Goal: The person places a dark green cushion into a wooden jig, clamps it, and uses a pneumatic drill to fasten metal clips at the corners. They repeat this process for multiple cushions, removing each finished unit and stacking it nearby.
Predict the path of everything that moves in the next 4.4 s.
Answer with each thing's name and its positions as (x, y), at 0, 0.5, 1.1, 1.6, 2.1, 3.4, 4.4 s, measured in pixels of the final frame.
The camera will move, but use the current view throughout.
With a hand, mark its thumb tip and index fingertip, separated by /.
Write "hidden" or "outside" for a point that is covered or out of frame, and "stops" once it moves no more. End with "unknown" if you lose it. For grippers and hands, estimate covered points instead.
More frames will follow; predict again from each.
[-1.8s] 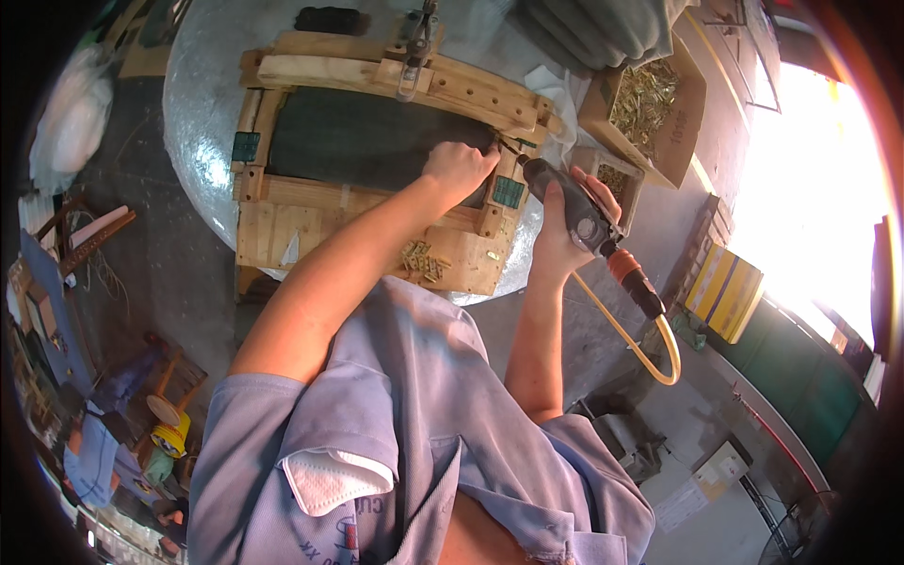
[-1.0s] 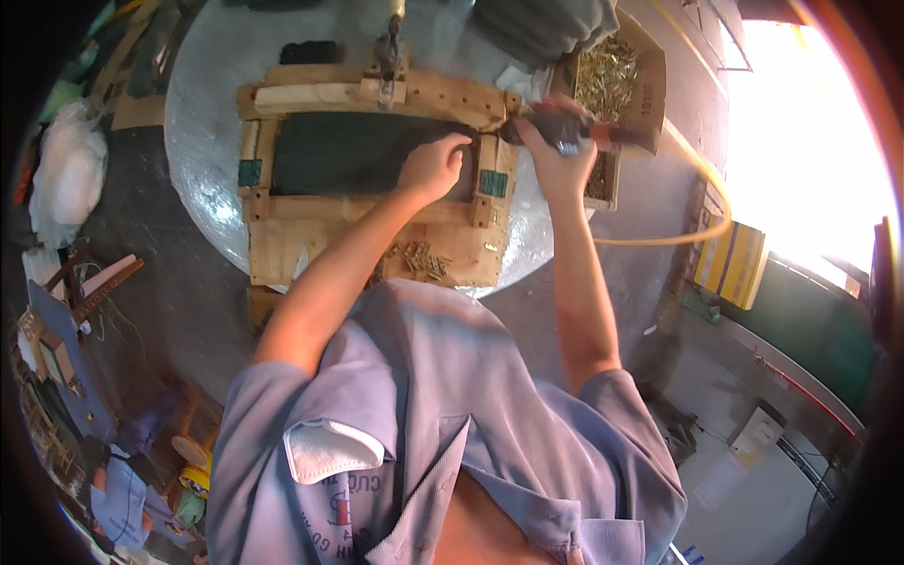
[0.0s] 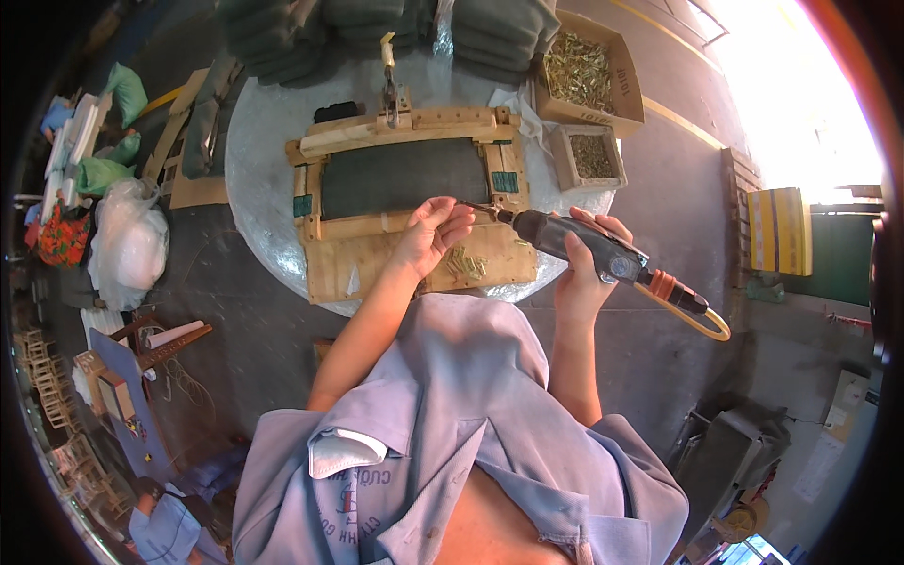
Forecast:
black pneumatic drill: (593, 247) (601, 249) (587, 233) (586, 215) (553, 148) (536, 174) (456, 236)
left hand: (448, 203)/(456, 198) (452, 224)/(456, 221) (442, 238)/(445, 243) (446, 216)/(450, 225) (383, 173)/(386, 183) (337, 188)/(375, 181) (351, 209)/(363, 206)
right hand: (569, 237)/(600, 214) (588, 240)/(608, 215) (586, 226)/(594, 202) (579, 206)/(591, 186) (524, 144)/(545, 125) (504, 170)/(523, 147) (430, 231)/(470, 194)

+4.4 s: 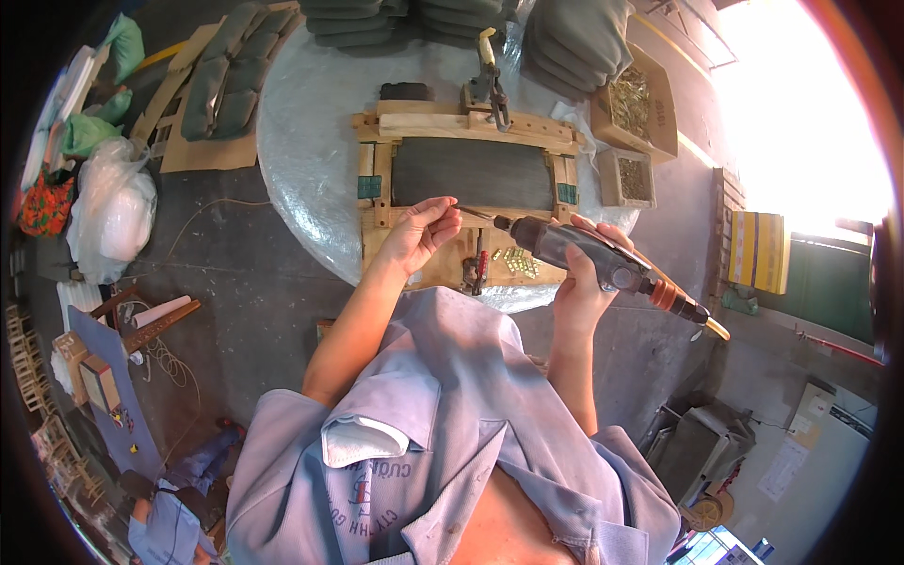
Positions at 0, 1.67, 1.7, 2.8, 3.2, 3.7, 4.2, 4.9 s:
black pneumatic drill: (590, 257) (498, 199) (495, 193) (455, 144) (426, 105) (468, 155) (475, 196) (488, 183)
left hand: (439, 201)/(450, 200) (410, 193)/(411, 184) (404, 190)/(406, 178) (400, 185)/(403, 160) (406, 191)/(406, 167) (325, 172)/(359, 163) (337, 158)/(385, 153) (373, 187)/(386, 183)
right hand: (569, 249)/(603, 224) (471, 190)/(508, 170) (464, 182)/(500, 161) (421, 142)/(445, 117) (394, 122)/(408, 97) (428, 153)/(455, 122) (439, 191)/(475, 155) (472, 176)/(489, 150)

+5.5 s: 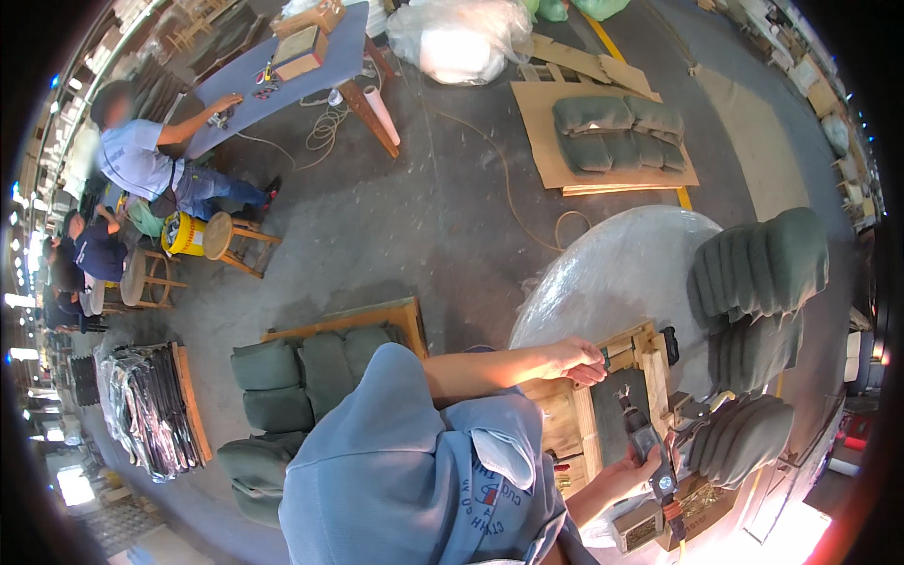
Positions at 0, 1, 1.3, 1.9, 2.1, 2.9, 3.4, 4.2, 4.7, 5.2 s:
black pneumatic drill: (653, 459) (690, 453) (689, 412) (684, 392) (683, 387) (686, 443) (581, 541) hidden hidden hidden
left hand: (600, 357)/(601, 363) (619, 366)/(619, 331) (611, 373)/(610, 335) (613, 373)/(612, 337) (615, 373)/(612, 337) (613, 369)/(612, 335) (608, 361)/(608, 327) (605, 366)/(604, 335) (609, 365)/(609, 332) (613, 368)/(614, 337)
right hand: (661, 448)/(669, 441) (670, 443)/(691, 451) (666, 405)/(688, 411) (658, 387)/(682, 390) (658, 384)/(682, 389) (668, 439)/(687, 445) (580, 555)/(585, 541) (722, 457)/(721, 449) (733, 356)/(725, 364) (736, 441)/(738, 423)

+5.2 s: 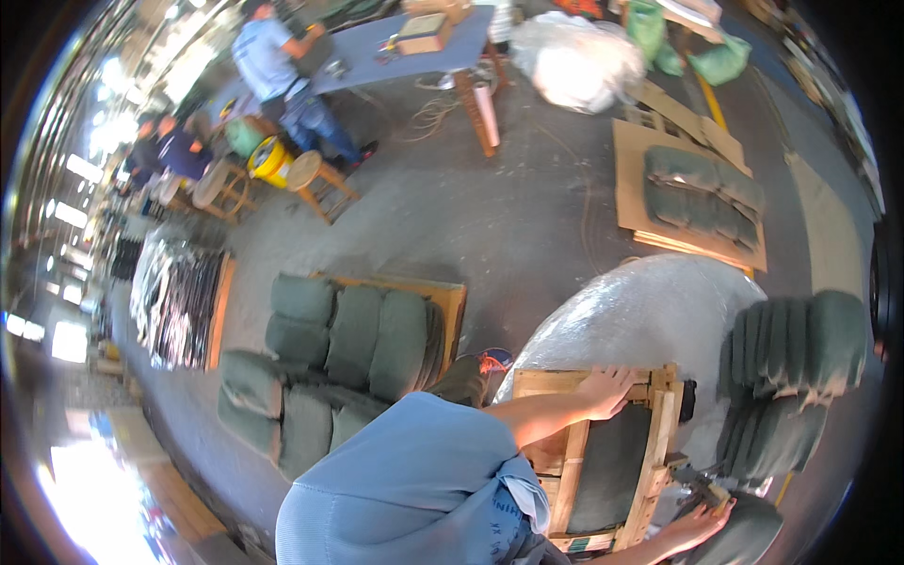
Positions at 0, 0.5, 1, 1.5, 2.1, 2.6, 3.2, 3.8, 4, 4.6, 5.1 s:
dark green cushion: (610, 469) (610, 469) (610, 469) (610, 469) (604, 466) (605, 462) (595, 487) (611, 551) outside (760, 560) (744, 540)
long wooden clamping bar: (653, 466) (653, 466) (653, 466) (653, 466) (649, 457) (634, 422) (626, 307) (653, 324) stops
wooden pressure slat: (571, 469) (571, 469) (571, 469) (558, 462) (550, 457) stops
left hand: (620, 400)/(630, 369) (621, 399)/(627, 366) (605, 418)/(631, 401) (546, 445)/(568, 448) (638, 462)/(662, 451) (622, 405)/(636, 385) (627, 314)/(611, 304) (691, 482)/(668, 505) (639, 525)/(663, 509) (782, 464)/(783, 448) (776, 415)/(767, 405)
right hand: (723, 516)/(730, 497) (555, 474)/(549, 470) (573, 479)/(577, 481) (544, 466)/(568, 468) (605, 480)/(585, 468) (602, 476)/(589, 468) (597, 514)/(590, 512) outside outside outside (621, 563)/(622, 553)

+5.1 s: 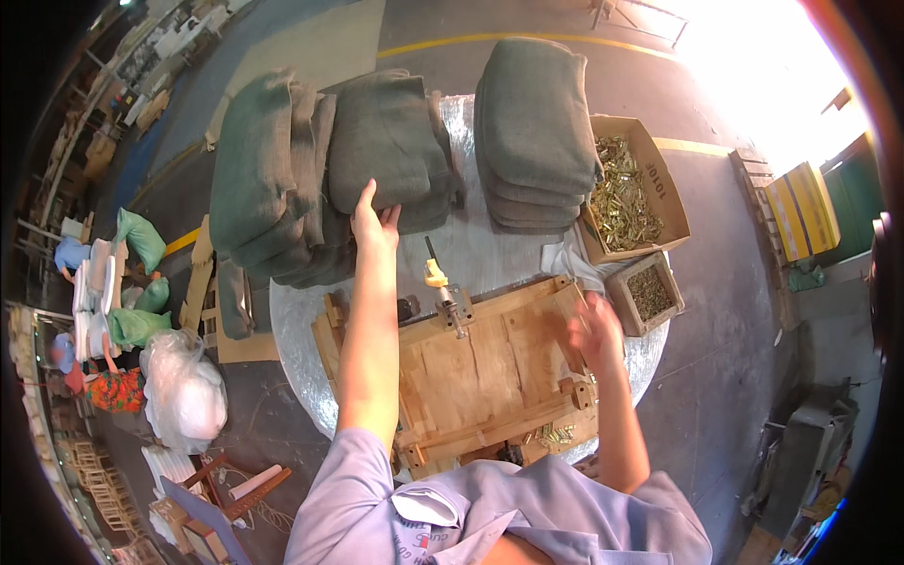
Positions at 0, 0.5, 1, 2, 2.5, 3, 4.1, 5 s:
dark green cushion: (381, 144) (436, 98) (624, 520) (529, 402) (481, 379) (501, 374) (480, 361) (472, 373)
left hand: (370, 179)/(372, 187) (376, 249)/(378, 217) (494, 459)/(475, 422) (475, 428)/(473, 413) (404, 439)/(398, 424) (486, 404)/(464, 385) (526, 314)/(513, 296) (403, 348)/(382, 328)
right hand: (596, 306)/(588, 295) (620, 376)/(603, 353) (713, 484)/(654, 482) (618, 422)/(597, 398) (535, 388)/(524, 376) (577, 376)/(574, 374) (575, 312)/(580, 318) (513, 309)/(512, 288)

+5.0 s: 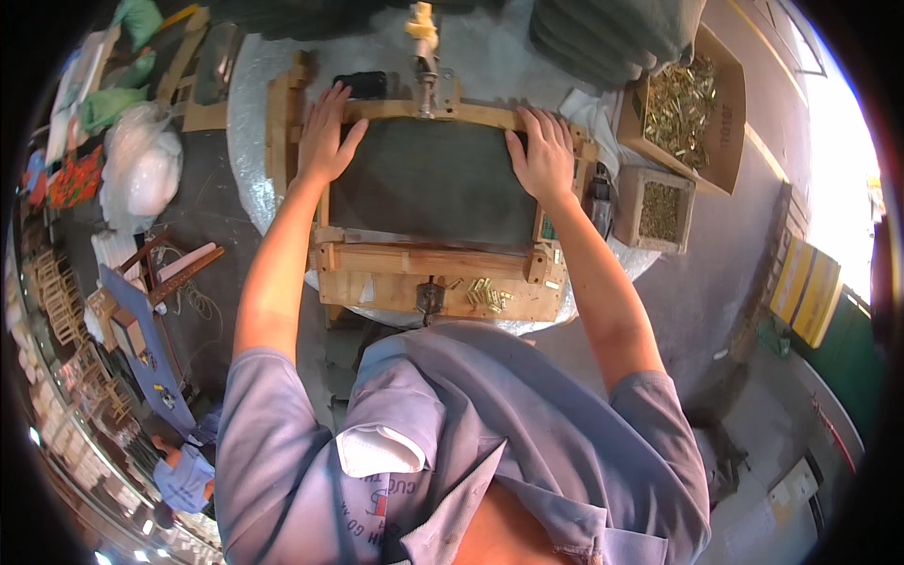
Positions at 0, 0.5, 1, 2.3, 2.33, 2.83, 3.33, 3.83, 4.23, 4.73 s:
dark green cushion: (431, 181) (451, 178) (443, 179) stops
red-handled toggle clamp: (429, 298) (429, 298) (429, 298) (429, 298) (428, 300) (430, 264) (431, 291) stops
wooden pressure slat: (429, 263) (429, 263) (442, 245) (441, 243) (441, 243) (435, 236) (433, 247) stops
left hand: (364, 124)/(349, 94) (402, 143)/(393, 122) (372, 259)/(387, 233) (398, 244)/(409, 200) (399, 244)/(410, 200) (402, 233)/(399, 188) (372, 151)/(358, 110) (377, 143)/(371, 110) (386, 105)/(376, 104) (378, 97)/(369, 78)
right hand: (512, 133)/(523, 110) (517, 156)/(531, 131) (530, 277)/(537, 249) (416, 325)/(428, 323) (410, 320)/(424, 319) (427, 254)/(441, 252) (515, 147)/(537, 118) (515, 124)/(529, 110) (515, 117)/(526, 119) (534, 50)/(529, 56)

